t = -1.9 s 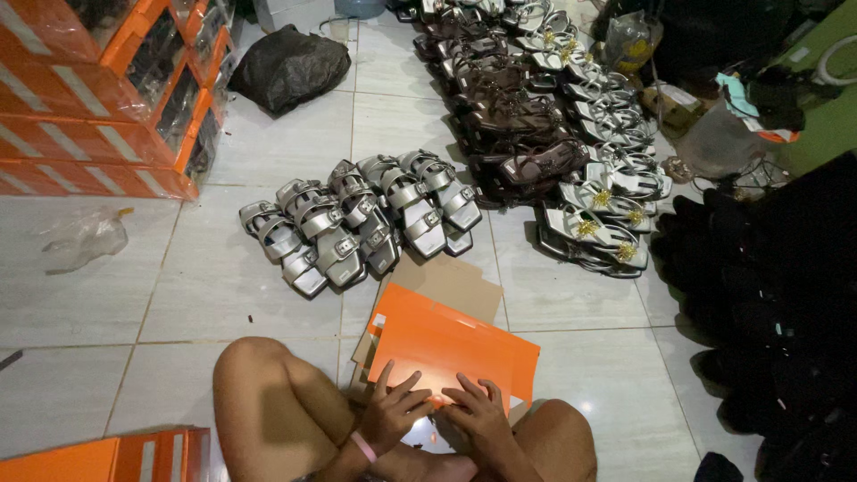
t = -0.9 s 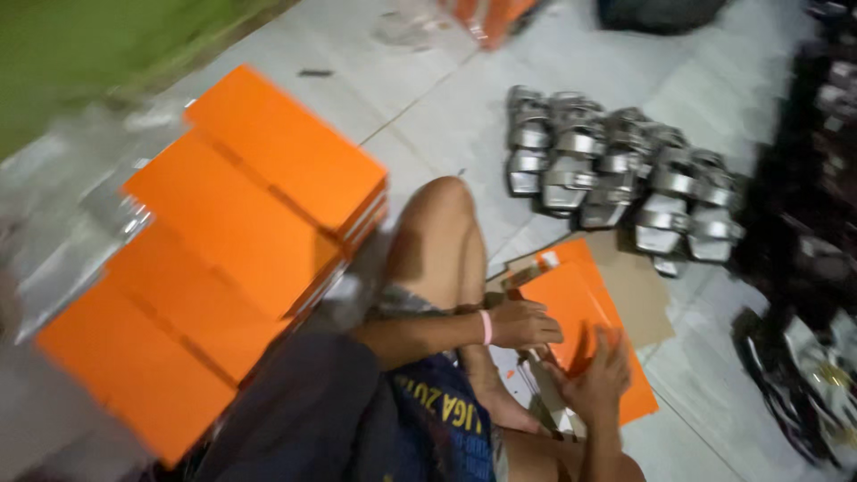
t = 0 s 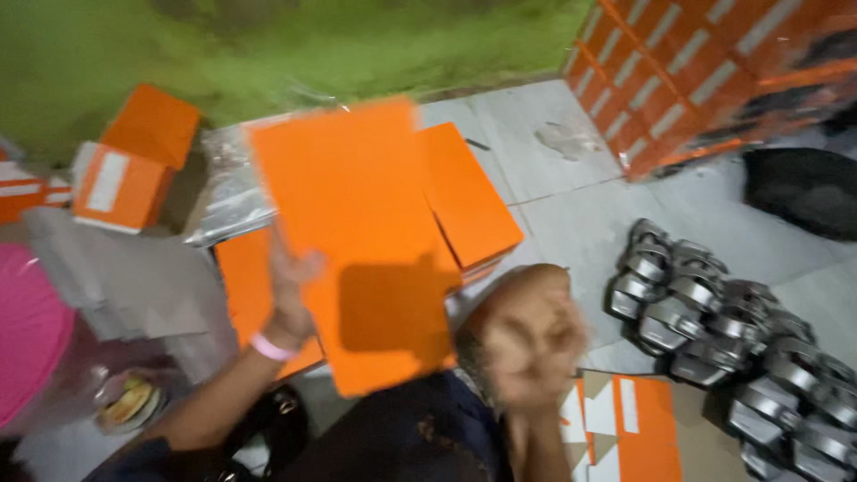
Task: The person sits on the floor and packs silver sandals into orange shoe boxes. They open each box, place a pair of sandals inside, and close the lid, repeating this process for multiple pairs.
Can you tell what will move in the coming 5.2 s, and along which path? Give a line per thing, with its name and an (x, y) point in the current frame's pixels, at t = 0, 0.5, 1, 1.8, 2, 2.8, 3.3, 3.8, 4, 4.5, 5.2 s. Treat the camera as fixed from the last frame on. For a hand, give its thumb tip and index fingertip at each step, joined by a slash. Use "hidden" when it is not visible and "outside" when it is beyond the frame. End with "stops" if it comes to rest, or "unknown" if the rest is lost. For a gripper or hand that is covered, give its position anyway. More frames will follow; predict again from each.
orange shoe box: (359, 244) (298, 251) (304, 238) (304, 238) (304, 238) hidden hidden hidden hidden hidden hidden
orange shoe box: (639, 428) (639, 428) (639, 428) (636, 461) (686, 476) (651, 443) (649, 446) (636, 453) (640, 450) (622, 447) (665, 429)
left hand: (314, 253)/(311, 205) (252, 247)/(279, 238) (425, 257)/(417, 249) (591, 404)/(596, 419) (596, 424)/(619, 445) (583, 406)/(622, 407) (606, 415)/(641, 393) (609, 423)/(628, 396) (619, 404)/(624, 383) (624, 358)/(606, 357) (630, 302)/(613, 313)
right hand: (494, 337)/(546, 306) (549, 312)/(560, 293) (552, 463)/(589, 434) (528, 458)/(546, 450) (557, 468)/(596, 468) (641, 477)/outside outside outside outside outside outside

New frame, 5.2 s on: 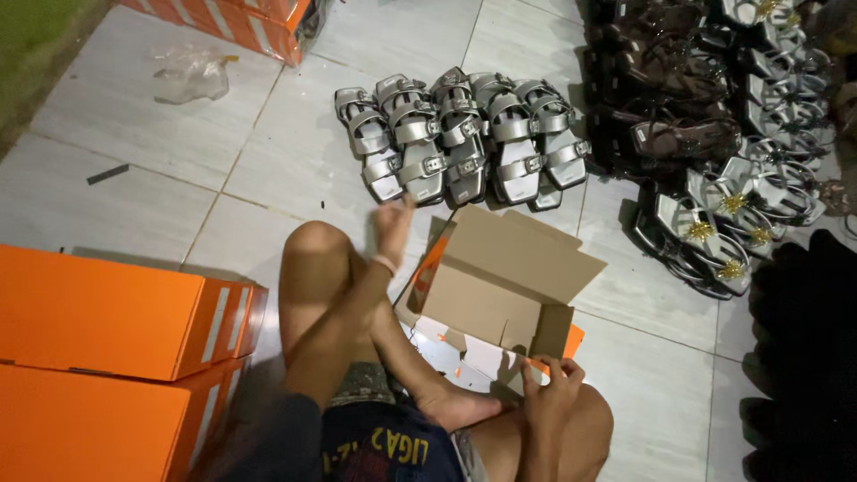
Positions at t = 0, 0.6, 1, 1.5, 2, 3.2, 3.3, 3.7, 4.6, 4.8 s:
orange shoe box: (498, 301) (506, 306) (522, 316) (522, 316) (522, 316) (522, 316) (522, 316) (522, 316) (514, 321) (513, 327)
silver buckle sandal: (379, 165) (376, 167) (398, 140) (507, 347) (514, 316) (520, 310) stops
silver buckle sandal: (360, 118) (360, 118) (441, 245) (573, 415) (641, 450) (518, 329) (521, 340) (522, 335) (506, 334) (506, 334)
left hand: (412, 198)/(412, 216) (380, 185)/(375, 175) (437, 291)/(433, 264) (454, 303)/(472, 285) (466, 304)/(468, 276) (460, 325)/(473, 306) (470, 333)/(482, 315) (471, 332)/(480, 305) (452, 314)/(460, 276) (455, 333)/(460, 276)
right hand: (521, 360)/(539, 354) (520, 365)/(548, 346) (526, 370)/(532, 334) (607, 422)/(599, 401) outside/(679, 479) (540, 363)/(552, 338) (542, 359)/(552, 337) (546, 353)/(548, 331) (535, 375)/(561, 332) (533, 383)/(565, 344)

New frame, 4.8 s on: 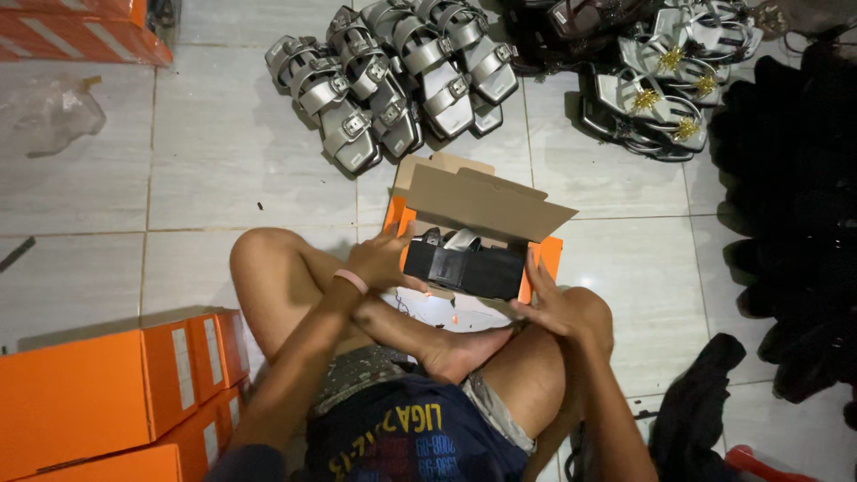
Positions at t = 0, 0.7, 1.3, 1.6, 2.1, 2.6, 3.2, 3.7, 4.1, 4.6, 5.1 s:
orange shoe box: (469, 254) (465, 246) (484, 248) (485, 253) (484, 254) (483, 255) (482, 249) (476, 247) (458, 247) (298, 345) outside
left hand: (424, 279)/(410, 222) (423, 268)/(406, 218) (425, 267)/(400, 223) (430, 288)/(439, 270) (434, 290)/(443, 278) (451, 290)/(448, 280) (455, 289)/(455, 281) (452, 286)/(452, 279) (410, 298)/(404, 287) (357, 351)/(254, 315) outside
right hand: (514, 296)/(533, 249) (469, 199)/(507, 139) (481, 286)/(469, 250) (490, 299)/(479, 265) (494, 310)/(474, 280) (472, 300)/(482, 293) (478, 294)/(477, 283) (470, 288)/(472, 270) (422, 270)/(426, 200) (357, 355)/(343, 274) (249, 469)/(192, 447)

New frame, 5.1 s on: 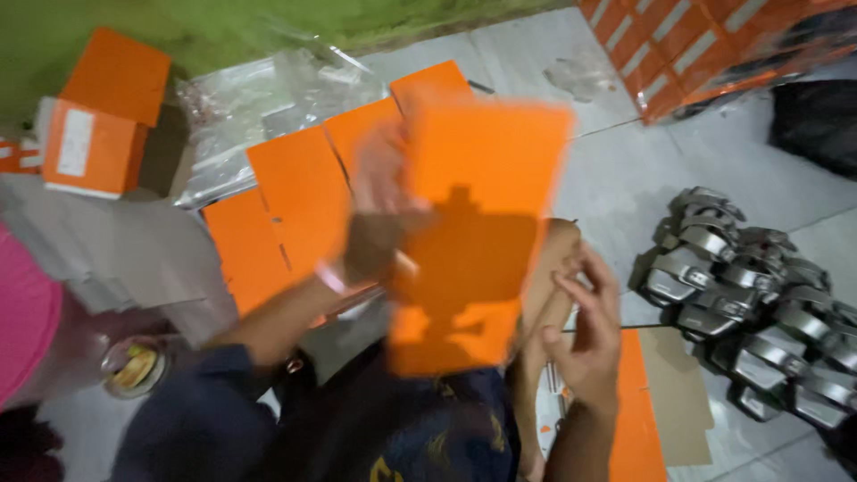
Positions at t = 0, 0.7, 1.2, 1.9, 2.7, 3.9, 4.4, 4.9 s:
orange shoe box: (471, 234) (213, 254) (311, 246) hidden hidden hidden hidden hidden
orange shoe box: (640, 402) (640, 402) (640, 402) (672, 450) (688, 473) outside outside (648, 471)
left hand: (426, 207)/(382, 138) (142, 222)/(178, 215) (569, 303)/(580, 260) (577, 410)/(604, 359) (614, 426)/(619, 425) (605, 427)/(631, 437) (605, 444)/(632, 426) (629, 428)/(640, 407)
right hand: (545, 322)/(558, 281) (619, 381)/(621, 373) (569, 426)/(581, 416) (530, 433)/(543, 427) (562, 457)/(602, 469) outside outside outside

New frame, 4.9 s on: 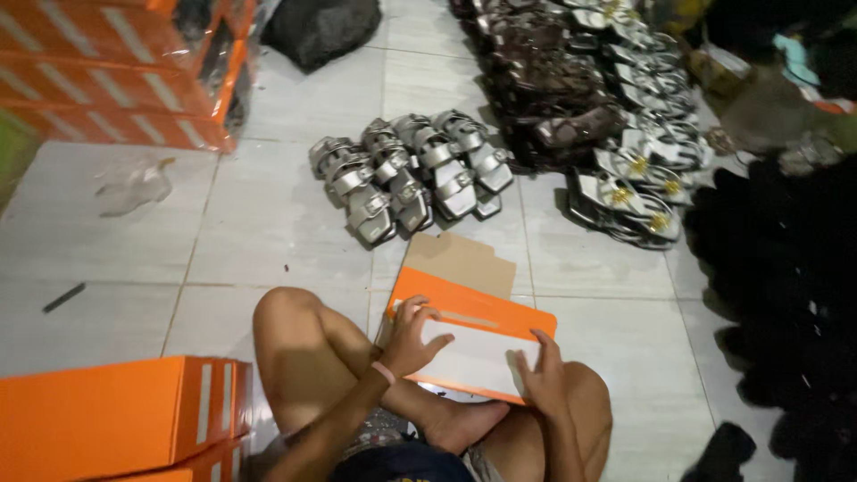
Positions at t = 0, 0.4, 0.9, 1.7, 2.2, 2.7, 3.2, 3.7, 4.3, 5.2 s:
orange shoe box: (474, 353) (465, 337) (460, 319) stops
silver buckle sandal: (366, 209) (366, 209) (366, 209) (366, 209) (366, 209) (354, 204) (319, 214) (385, 327) (461, 341) (446, 357)
silver buckle sandal: (340, 165) (340, 165) (340, 165) (340, 165) (340, 165) (340, 165) (278, 142) (483, 360) (636, 415) (483, 333)
left hand: (447, 333)/(433, 314) (422, 296)/(427, 296) (375, 305)/(375, 298) (344, 315)/(335, 312) (346, 313)/(338, 318) (351, 307)/(344, 313) (354, 317)/(351, 314) (341, 322)/(344, 295) (423, 346)/(423, 309) (425, 342)/(443, 306)
right hand: (521, 351)/(538, 331) (507, 379)/(516, 352) (492, 380)/(502, 350) (545, 340)/(541, 337) (442, 358)/(447, 349) (359, 222)/(372, 222) (346, 247)/(339, 242) (540, 377)/(524, 360) (600, 432)/(587, 409) (534, 372)/(525, 345)

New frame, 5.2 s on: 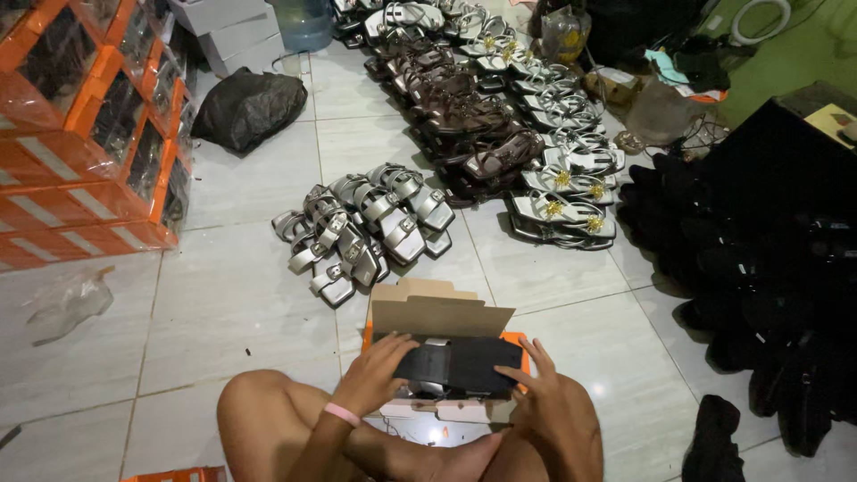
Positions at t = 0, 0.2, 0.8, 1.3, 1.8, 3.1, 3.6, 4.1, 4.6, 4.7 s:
silver buckle sandal: (458, 364) (452, 369) (448, 373) (446, 370) (434, 373) (434, 373) hidden hidden hidden hidden
left hand: (405, 386)/(415, 346) (394, 388)/(405, 351) (391, 389)/(402, 360) (392, 388)/(394, 361) (368, 391)/(373, 349) (396, 386)/(378, 345) (406, 411)/(410, 390) (403, 411)/(414, 393) (428, 416)/(424, 406) (429, 409)/(423, 399)
right hand: (513, 391)/(500, 367) (495, 392)/(488, 366) (481, 390)/(477, 369) (481, 382)/(479, 368) (490, 407)/(492, 357) (406, 321)/(406, 283) (460, 414)/(444, 382) (469, 423)/(439, 390) (447, 422)/(453, 415) (446, 416)/(458, 408)

